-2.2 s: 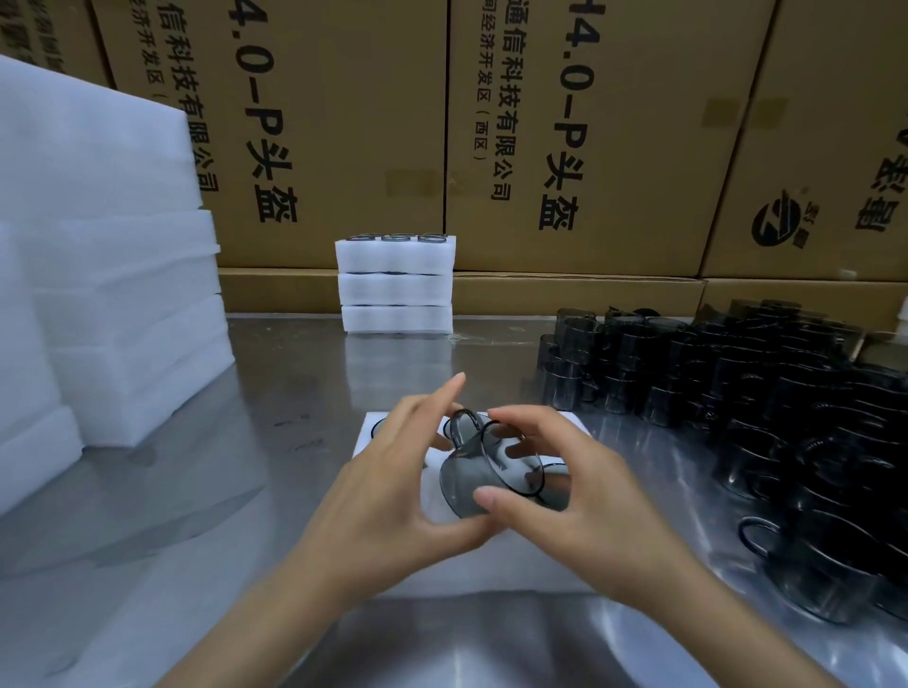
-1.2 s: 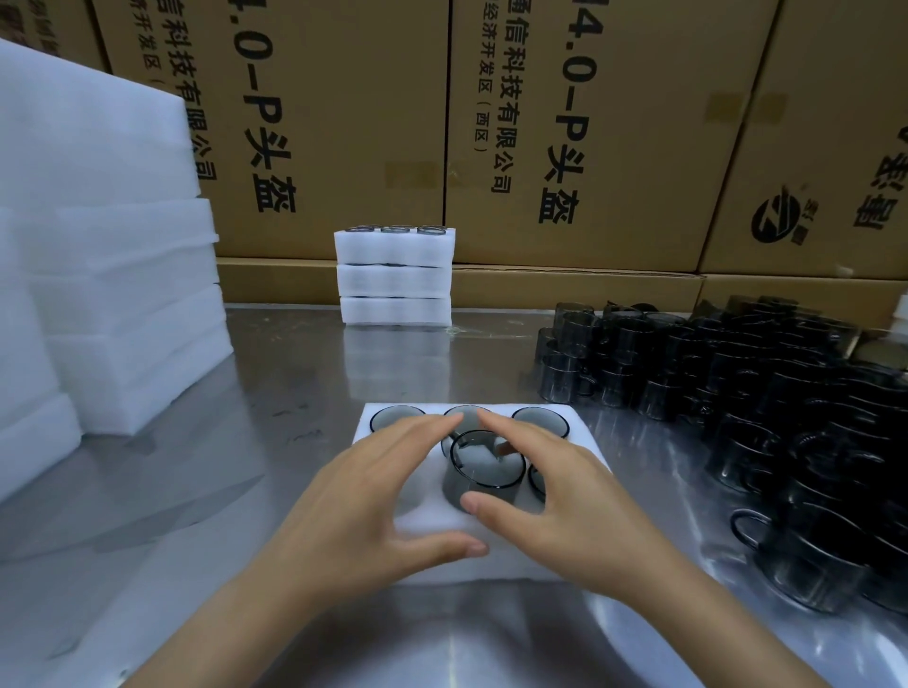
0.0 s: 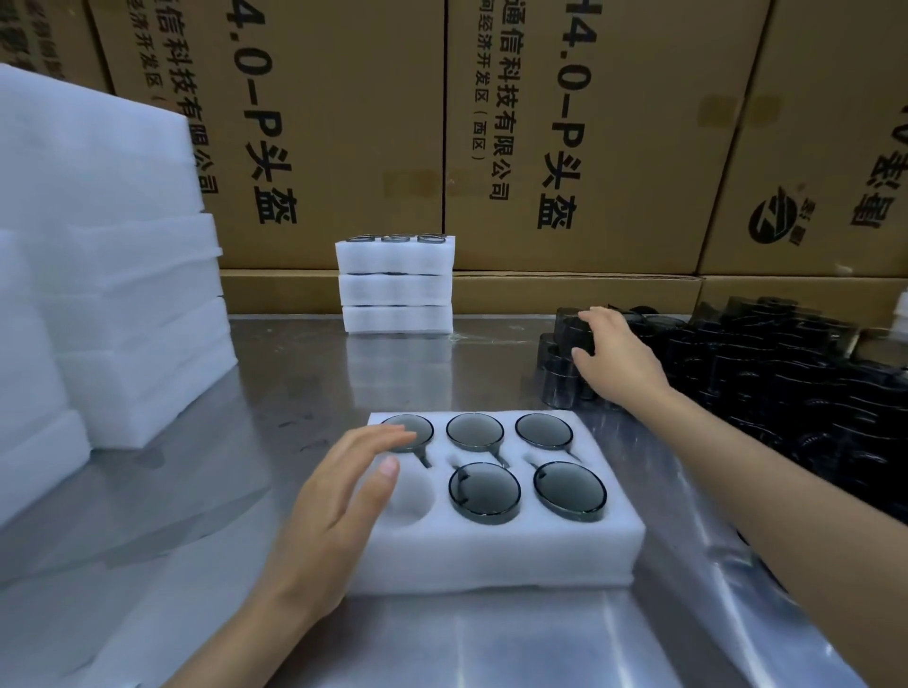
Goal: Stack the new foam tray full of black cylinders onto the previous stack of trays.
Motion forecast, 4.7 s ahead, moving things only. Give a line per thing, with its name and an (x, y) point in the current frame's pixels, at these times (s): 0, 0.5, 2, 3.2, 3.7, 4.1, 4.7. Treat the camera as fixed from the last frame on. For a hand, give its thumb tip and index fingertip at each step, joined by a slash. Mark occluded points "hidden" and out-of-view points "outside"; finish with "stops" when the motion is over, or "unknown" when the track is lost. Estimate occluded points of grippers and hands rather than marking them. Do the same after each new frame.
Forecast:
white foam tray: (491, 511) (491, 511) (491, 511) (491, 511) (469, 481) (429, 412) (397, 332)
smoky black glass mug: (485, 491) (485, 491) (485, 491) (485, 491) (468, 471) (424, 398) (402, 320)
smoky black glass mug: hidden (583, 342) (389, 489) (395, 496) (386, 468) (354, 401) (347, 322)
left hand: (394, 459)/(426, 438) (388, 448)/(421, 429) (364, 443)/(401, 427) (363, 490)/(389, 449) (380, 431)/(398, 422) (347, 401)/(367, 382) (324, 351)/(315, 344)
right hand: (575, 345)/(582, 311) (565, 343)/(577, 340) (393, 506)/(422, 497) (409, 486)/(415, 419) (567, 437)/(530, 424) (502, 426)/(478, 416) (454, 341)/(451, 343)

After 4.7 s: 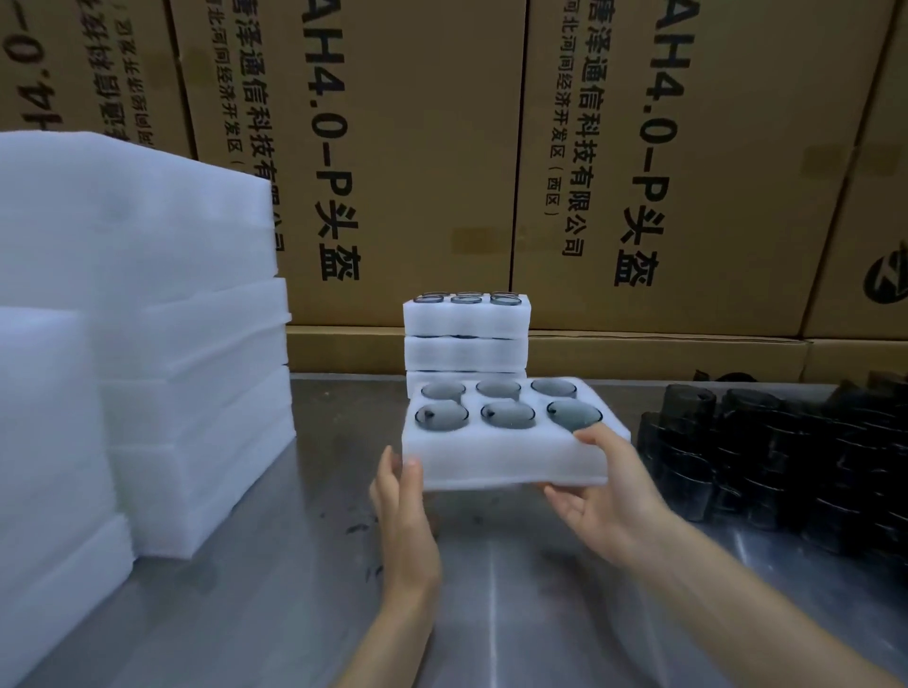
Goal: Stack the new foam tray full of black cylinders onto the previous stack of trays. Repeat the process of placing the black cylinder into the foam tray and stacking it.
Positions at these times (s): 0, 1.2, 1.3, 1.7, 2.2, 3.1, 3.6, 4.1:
white foam tray: (508, 434) (468, 275) (464, 275) (465, 278) stops
white foam tray: (43, 376) (43, 376) (43, 376) (43, 376) (43, 376) (43, 376) (43, 376) outside
smoky black glass mug: (508, 414) (465, 259) (461, 258) (461, 260) (466, 261) (466, 261) hidden hidden
smoky black glass mug: (441, 416) (428, 261) (425, 260) (424, 260) (429, 260) (429, 260) hidden hidden
left hand: (411, 448)/(394, 433) (474, 472)/(445, 428) (473, 468)/(452, 409) (471, 464)/(447, 412) (458, 453)/(446, 427) (510, 539)/(495, 514) (277, 371)/(257, 346) outside
right hand: (565, 436)/(558, 437) (498, 267)/(514, 287) (496, 268)/(511, 288) (513, 288)/(532, 284) (499, 365)/(510, 353) (499, 567)/(495, 572) (561, 671)/outside (556, 685)/outside

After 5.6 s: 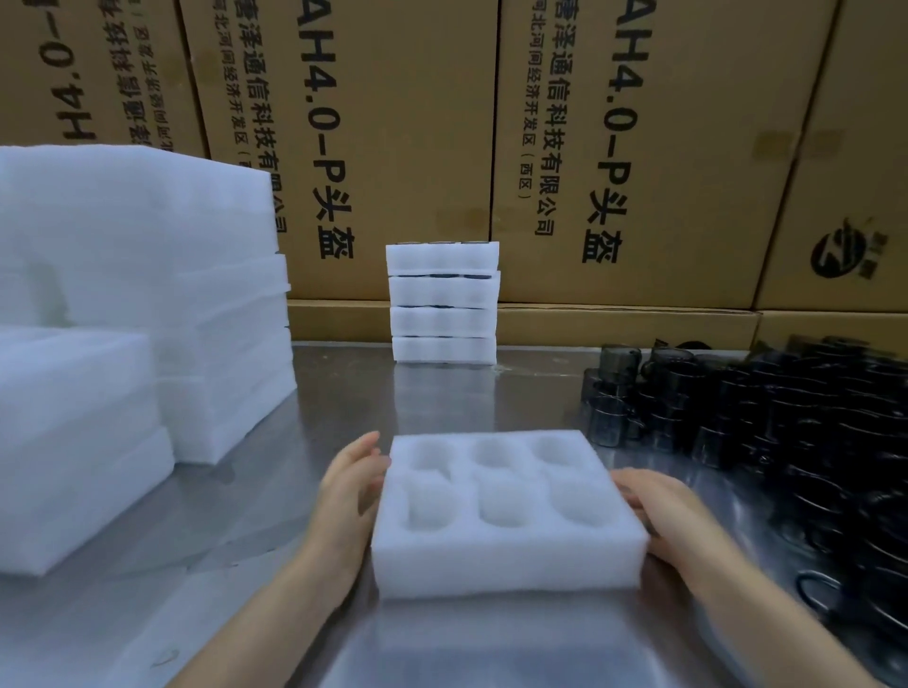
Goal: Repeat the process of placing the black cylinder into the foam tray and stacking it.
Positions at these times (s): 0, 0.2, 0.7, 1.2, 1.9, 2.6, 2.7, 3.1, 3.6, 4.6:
white foam tray: (506, 514) (524, 529) (532, 536) (536, 545) stops
smoky black glass mug: hidden hidden hidden (640, 433) (510, 393) (450, 450) (450, 451) (448, 463) (453, 470) (455, 470)
left hand: (392, 460)/(387, 430) (428, 453)/(408, 431) (432, 472)/(420, 443) (428, 470)/(428, 448) (422, 458)/(428, 450) (412, 455)/(432, 452) (414, 454)/(432, 453) (408, 456)/(430, 445) (424, 473)/(454, 467) (398, 450)/(422, 445)
right hand: (607, 485)/(595, 495) (626, 480)/(617, 491) (609, 421)/(609, 395) (607, 435)/(618, 430) (475, 388)/(508, 376) (409, 443)/(465, 434) (412, 444)/(465, 435) (405, 423)/(462, 427) (465, 479)/(458, 450) (666, 389)/(684, 374)

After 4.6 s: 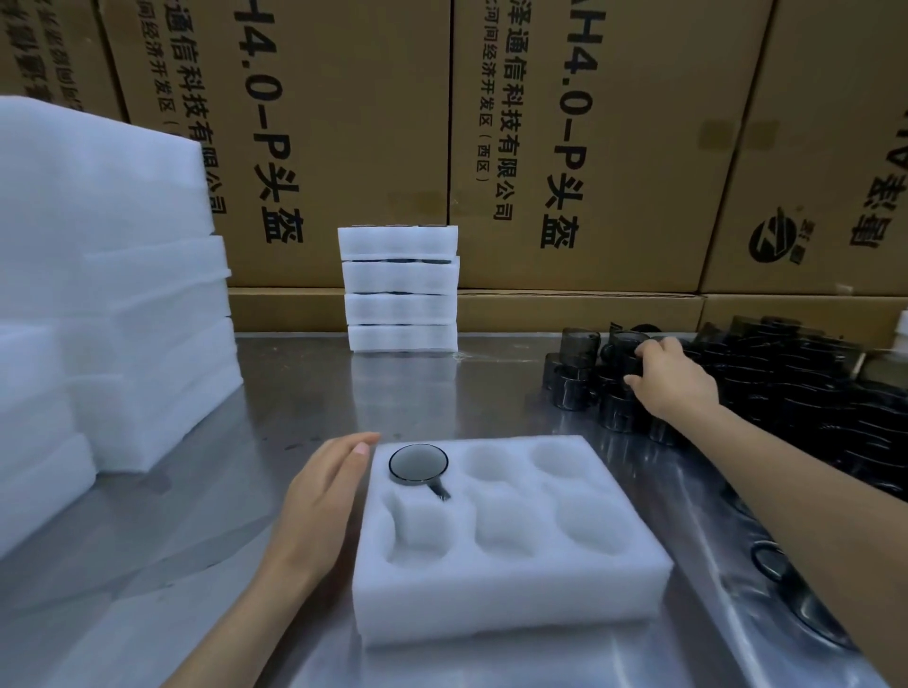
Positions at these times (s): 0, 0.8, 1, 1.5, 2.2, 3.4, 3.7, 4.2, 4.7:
smoky black glass mug: (648, 363) (507, 436) (485, 441) (487, 439) (492, 459) stops
smoky black glass mug: (579, 349) (579, 349) (579, 349) (579, 349) (579, 349) (579, 349) (570, 351) (560, 351) (578, 431)
left hand: (357, 445)/(384, 439) (367, 446)/(397, 447) (374, 450)/(399, 447) (378, 455)/(404, 449) (492, 495)/(505, 422) (402, 469)/(413, 434) stops
right hand: (627, 371)/(643, 356) (475, 396)/(503, 429) (447, 425)/(480, 433) (448, 436)/(484, 427) (524, 428)/(492, 405) (575, 357)/(584, 331) (583, 361)/(580, 337) (572, 341)/(574, 336) (578, 381)/(573, 409)

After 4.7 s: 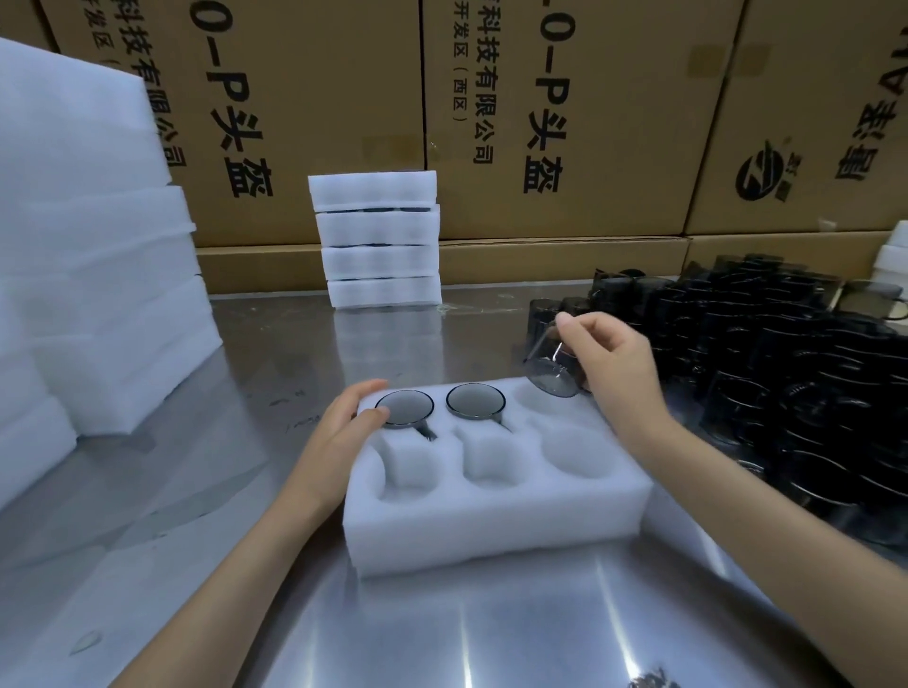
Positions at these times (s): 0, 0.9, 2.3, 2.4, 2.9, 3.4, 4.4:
smoky black glass mug: (556, 362) (548, 384) (549, 379) (549, 380) (547, 394) stops
left hand: (384, 410)/(397, 383) (382, 407)/(393, 381) (549, 398)/(547, 363) (544, 392)/(548, 365) (568, 429)/(550, 376) (551, 410)/(545, 374) (536, 408)/(547, 399)
right hand: (559, 318)/(554, 346) (512, 397)/(515, 361) (597, 339)/(567, 352) (596, 338)/(569, 346) (589, 371)/(541, 384) (591, 369)/(570, 359) (757, 328)/(763, 292)

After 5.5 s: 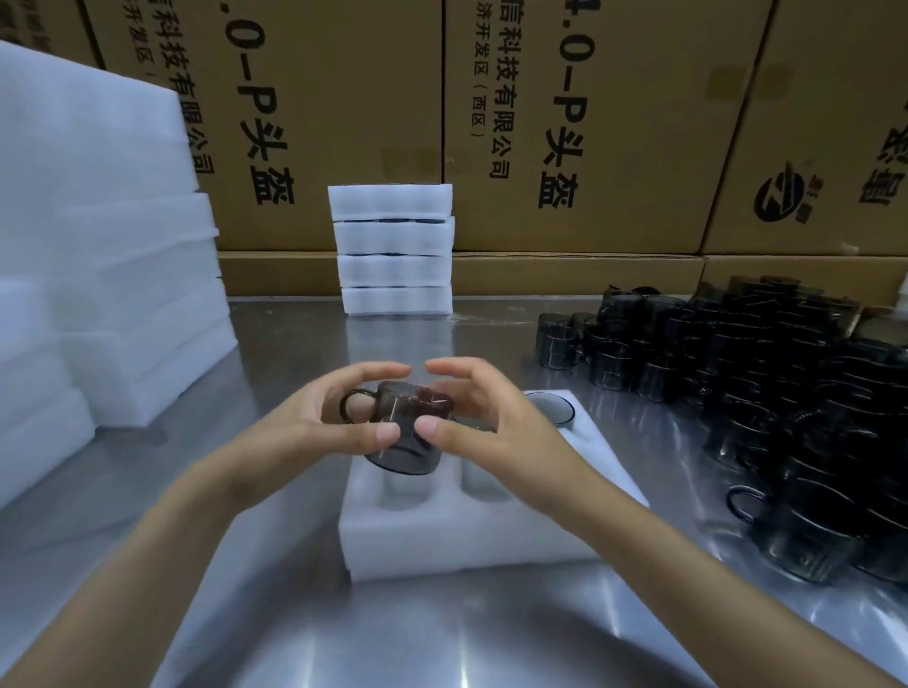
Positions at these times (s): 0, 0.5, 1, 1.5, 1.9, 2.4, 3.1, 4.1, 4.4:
smoky black glass mug: (406, 427) (409, 447) (403, 458) (401, 461) (398, 471) (397, 479) (401, 475) stops
left hand: (404, 444)/(414, 374) (384, 480)/(399, 405) (375, 481)/(389, 409) (362, 458)/(382, 389) (357, 473)/(383, 424) (374, 494)/(383, 463) (380, 490)/(399, 459) (384, 486)/(400, 481) (384, 486)/(400, 481)
right hand: (411, 425)/(416, 368) (376, 479)/(405, 402) (363, 484)/(402, 412) (393, 449)/(402, 369) (392, 481)/(381, 412) (388, 502)/(378, 429) (388, 501)/(387, 428) (661, 446)/(672, 427) (645, 445)/(638, 406)

